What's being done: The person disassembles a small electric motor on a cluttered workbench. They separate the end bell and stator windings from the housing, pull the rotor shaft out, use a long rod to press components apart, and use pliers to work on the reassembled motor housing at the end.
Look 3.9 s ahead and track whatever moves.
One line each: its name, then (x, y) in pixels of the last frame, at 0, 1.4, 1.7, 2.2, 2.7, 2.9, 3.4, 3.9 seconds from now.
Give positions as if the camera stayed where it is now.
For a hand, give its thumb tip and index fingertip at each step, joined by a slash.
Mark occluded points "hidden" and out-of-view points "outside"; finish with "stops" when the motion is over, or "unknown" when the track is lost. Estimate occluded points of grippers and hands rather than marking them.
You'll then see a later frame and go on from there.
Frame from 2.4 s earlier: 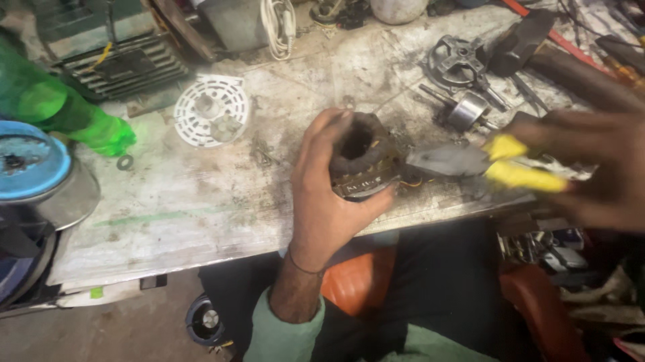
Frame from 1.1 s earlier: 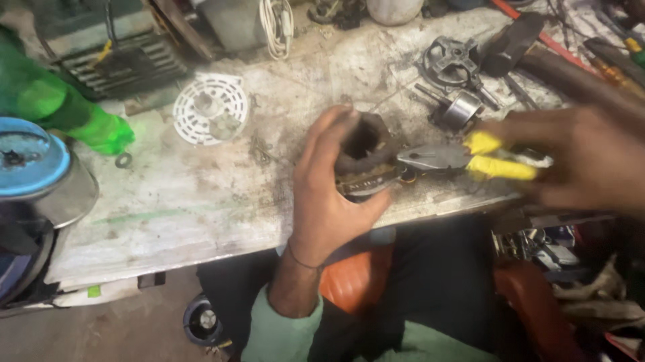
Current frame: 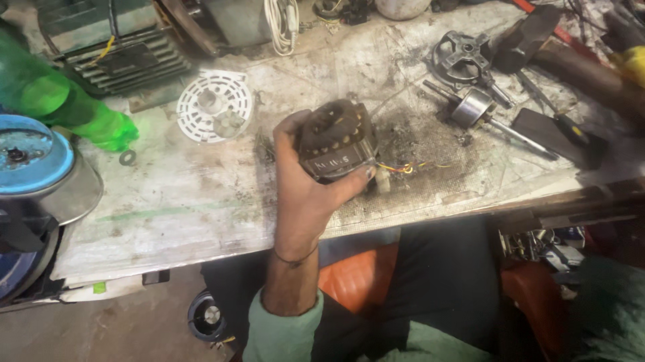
square motor stator with windings: (336, 139) (328, 159) (336, 159) (336, 184) (351, 195) (350, 199) (382, 202) (401, 188)
round metal end bell with wires: (348, 174) (349, 196) (356, 194) (367, 189) (379, 191) (379, 185) (374, 153) (358, 166)
left hand: (369, 172)/(315, 114) (346, 206)/(316, 122) (357, 203)/(327, 118) (352, 241)/(330, 142) (369, 241)/(346, 155) (373, 247)/(343, 146) (392, 266)/(361, 149) (411, 257)/(376, 138)
right hand: (518, 153)/(522, 99) (371, 181)/(366, 143) (379, 179)/(378, 158) (390, 240)/(375, 131) (377, 239)/(377, 147) (378, 236)/(382, 152) (411, 242)/(412, 148) (426, 224)/(414, 135)

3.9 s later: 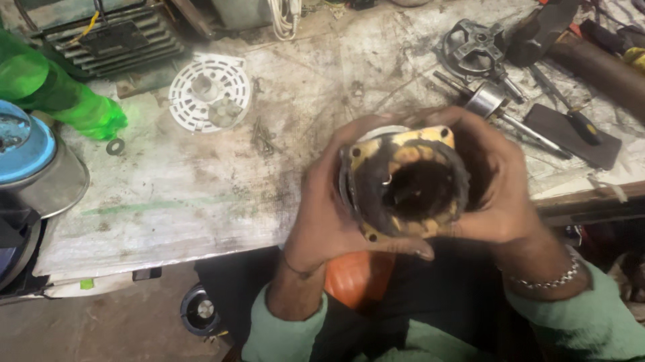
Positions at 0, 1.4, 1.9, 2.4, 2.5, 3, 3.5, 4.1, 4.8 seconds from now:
square motor stator with windings: (408, 185) (420, 228) (405, 227) (367, 153) (363, 145) (351, 142) (350, 141) (336, 147) (363, 149)
round metal end bell with wires: (363, 161) (376, 182) (374, 177) (349, 161) (347, 158) (346, 162) (349, 162) (339, 168) (340, 161)
silver rotor with long shaft: (485, 102) (485, 102) (485, 102) (485, 102) (485, 102) (485, 102) (485, 102) (485, 102) (472, 104)
left hand: (417, 257)/(383, 131) (426, 258)/(407, 160) (404, 260)/(395, 163) (399, 198)/(356, 113) (398, 188)/(361, 114) (385, 185)/(355, 119) (384, 184)/(351, 119) (373, 190)/(332, 120) (392, 189)/(331, 113)
right hand: (433, 223)/(423, 130) (442, 281)/(453, 169) (443, 288)/(495, 122) (433, 220)/(437, 167) (452, 258)/(457, 215) (451, 154)/(479, 140) (463, 115)/(483, 107) (486, 159)/(493, 143) (533, 139)/(539, 134)

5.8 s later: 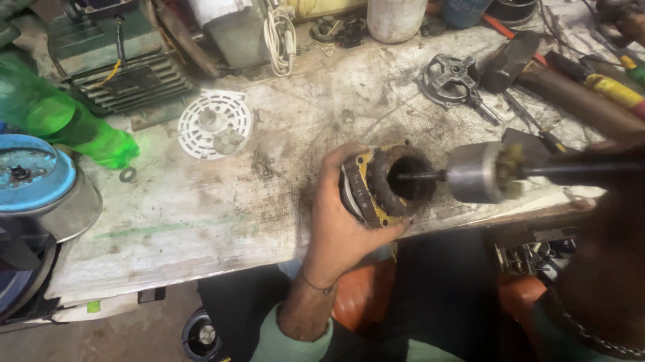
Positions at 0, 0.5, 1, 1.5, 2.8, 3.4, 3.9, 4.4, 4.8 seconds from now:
square motor stator with windings: (391, 185) (391, 190) (390, 187) (382, 184) (386, 179) (398, 185) (405, 185) (421, 175) (409, 195)
round metal end bell with wires: (352, 193) (360, 197) (356, 193) (353, 191) (344, 187) (356, 192) (359, 194) (362, 189) (374, 193)
silver rotor with long shaft: (479, 173) (431, 183) (426, 180) (432, 173) (439, 149) stops
left hand: (413, 220)/(364, 146) (413, 224)/(376, 153) (411, 226)/(372, 149) (410, 224)/(368, 146) (403, 218)/(360, 143) (415, 228)/(382, 146) (423, 233)/(387, 149) (422, 238)/(378, 140) (426, 247)/(380, 140)
right hand: (632, 177)/(603, 167) (554, 159)/(533, 152) (485, 169)/(487, 142) (456, 205)/(470, 149) (410, 232)/(392, 129) (411, 221)/(399, 141) (418, 228)/(408, 141) (435, 217)/(432, 131) (433, 231)/(436, 148)

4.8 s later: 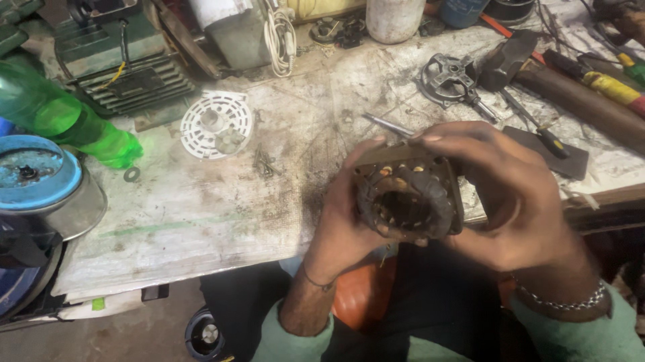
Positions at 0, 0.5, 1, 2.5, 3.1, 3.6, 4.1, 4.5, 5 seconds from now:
square motor stator with windings: (407, 193) (402, 180) (383, 161) (359, 160) (318, 157) (315, 147) (316, 146) (340, 153) (373, 164)
round metal end bell with wires: (374, 191) (389, 196) (403, 202) (400, 202) (376, 209) (372, 198) (372, 196) (385, 208) (416, 226)
silver rotor with long shaft: (436, 147) (436, 147) (436, 147) hidden (439, 146) (482, 124) (532, 191) (450, 190) (420, 187)
left hand: (425, 244)/(379, 139) (422, 237)/(356, 131) (381, 209)/(341, 136) (361, 222)/(355, 160) (296, 219)/(323, 121) (298, 207)/(334, 121) (304, 203)/(327, 122) (325, 213)/(356, 141) (353, 225)/(396, 163)
right hand: (431, 228)/(433, 146) (428, 225)/(429, 133) (442, 153)/(450, 83) (401, 207)/(421, 109) (445, 171)/(460, 139) (482, 148)/(500, 106) (504, 238)/(503, 176) (438, 213)/(462, 148) (415, 215)/(437, 154)

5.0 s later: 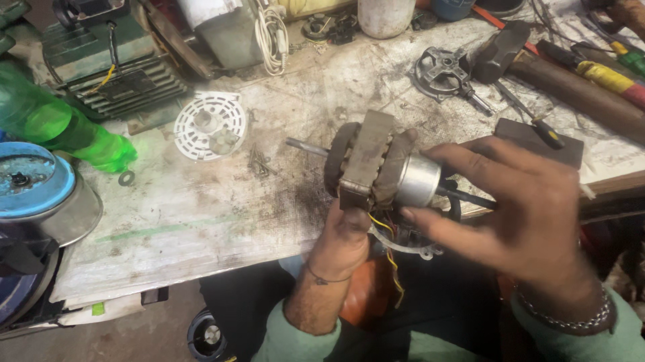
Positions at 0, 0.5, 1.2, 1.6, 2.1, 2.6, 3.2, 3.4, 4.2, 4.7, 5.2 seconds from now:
square motor stator with windings: (368, 161) (371, 161) (370, 162) (370, 163) (372, 164) (377, 164) (360, 156) (378, 156) (318, 146) (417, 130) (406, 149)
round metal end bell with wires: (413, 221) (413, 216) (409, 212) (411, 216) (409, 216) (412, 217) (405, 197) (417, 201) (396, 184) (382, 173) (375, 180)
silver rotor with long shaft: (416, 182) (407, 180) (403, 177) (400, 177) (386, 173) (375, 170) (360, 161) (376, 162) (311, 189) (424, 124) (416, 135)
left hand: (349, 223)/(392, 159) (359, 219)/(392, 165) (363, 217)/(388, 163) (360, 223)/(387, 163) (368, 223)/(387, 166) (376, 221)/(380, 169) (362, 208)/(382, 166) (383, 206)/(375, 159) (399, 201)/(346, 157) (427, 198)/(373, 131) (420, 203)/(376, 137)
right hand: (411, 210)/(432, 148) (406, 216)/(425, 160) (452, 199)/(450, 179) (458, 194)/(443, 178) (429, 187)/(428, 173) (425, 187)/(422, 169) (460, 176)/(450, 141) (452, 166)/(442, 120) (326, 207)/(313, 177) (439, 95)/(429, 98) (435, 113)/(428, 118)

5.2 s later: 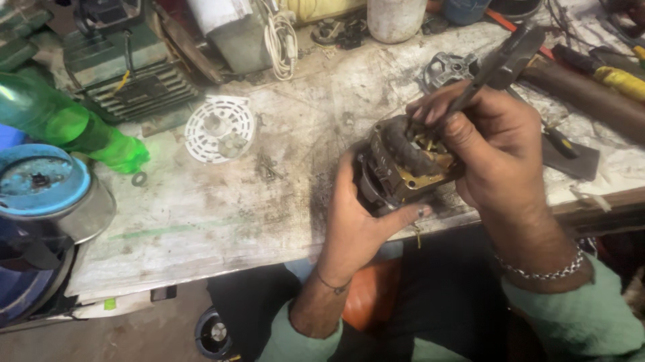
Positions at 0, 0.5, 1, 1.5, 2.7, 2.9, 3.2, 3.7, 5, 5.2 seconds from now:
square motor stator with windings: (413, 156) (405, 161) (405, 161) (403, 164) (390, 174) (389, 175) (388, 175) (388, 173) (383, 179) (388, 171)
round metal end bell with wires: (381, 186) (378, 189) (381, 190) (378, 190) (376, 197) (375, 198) (374, 198) (372, 196) (371, 201) (376, 196)
silver rotor with long shaft: (423, 142) (417, 145) (419, 144) (416, 148) (401, 162) (400, 163) (399, 163) (398, 161) (392, 172) (397, 154)
left hand: (426, 210)/(383, 143) (425, 211)/(376, 142) (380, 207)/(365, 141) (383, 204)/(365, 139) (372, 207)/(366, 142) (371, 207)/(365, 143) (370, 204)/(364, 143) (376, 204)/(366, 141) (367, 211)/(364, 138) (377, 204)/(350, 133)
right hand: (442, 120)/(435, 125) (436, 123)/(427, 129) (443, 119)/(432, 126) (433, 127)/(424, 131) (415, 143)/(406, 149) (411, 147)/(401, 152) (412, 148)/(400, 148) (412, 143)/(401, 141) (404, 147)/(392, 146) (411, 133)/(402, 131)

